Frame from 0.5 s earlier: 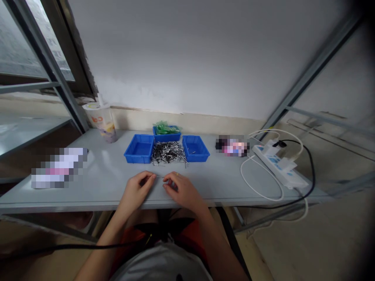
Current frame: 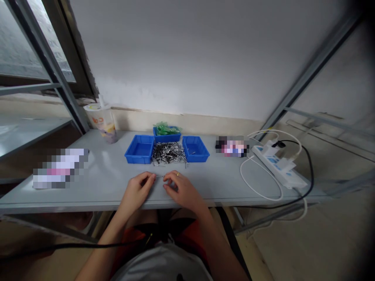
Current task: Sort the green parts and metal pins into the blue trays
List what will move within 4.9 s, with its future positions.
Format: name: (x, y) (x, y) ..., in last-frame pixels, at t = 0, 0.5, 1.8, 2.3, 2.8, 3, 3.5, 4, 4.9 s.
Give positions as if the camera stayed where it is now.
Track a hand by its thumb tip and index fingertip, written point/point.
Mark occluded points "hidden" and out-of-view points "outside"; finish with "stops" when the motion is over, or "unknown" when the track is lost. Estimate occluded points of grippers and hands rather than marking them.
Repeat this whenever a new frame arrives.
small metal pin: (166, 183) (166, 182) (189, 158) hidden hidden hidden hidden hidden hidden
left hand: (156, 177)/(155, 183) (156, 177)/(155, 184) (155, 177)/(156, 176) (156, 177)/(156, 177) (156, 177)/(156, 178) (157, 178)/(157, 178) (158, 178)/(157, 178) (157, 178)/(157, 178) (159, 171)/(158, 166)
right hand: (167, 187)/(164, 183) (166, 187)/(162, 182) (189, 157)/(194, 147) (174, 176)/(173, 170) (172, 176)/(171, 171) (170, 175)/(170, 169) (165, 177)/(168, 168) (170, 173)/(175, 165) (171, 178)/(172, 170)

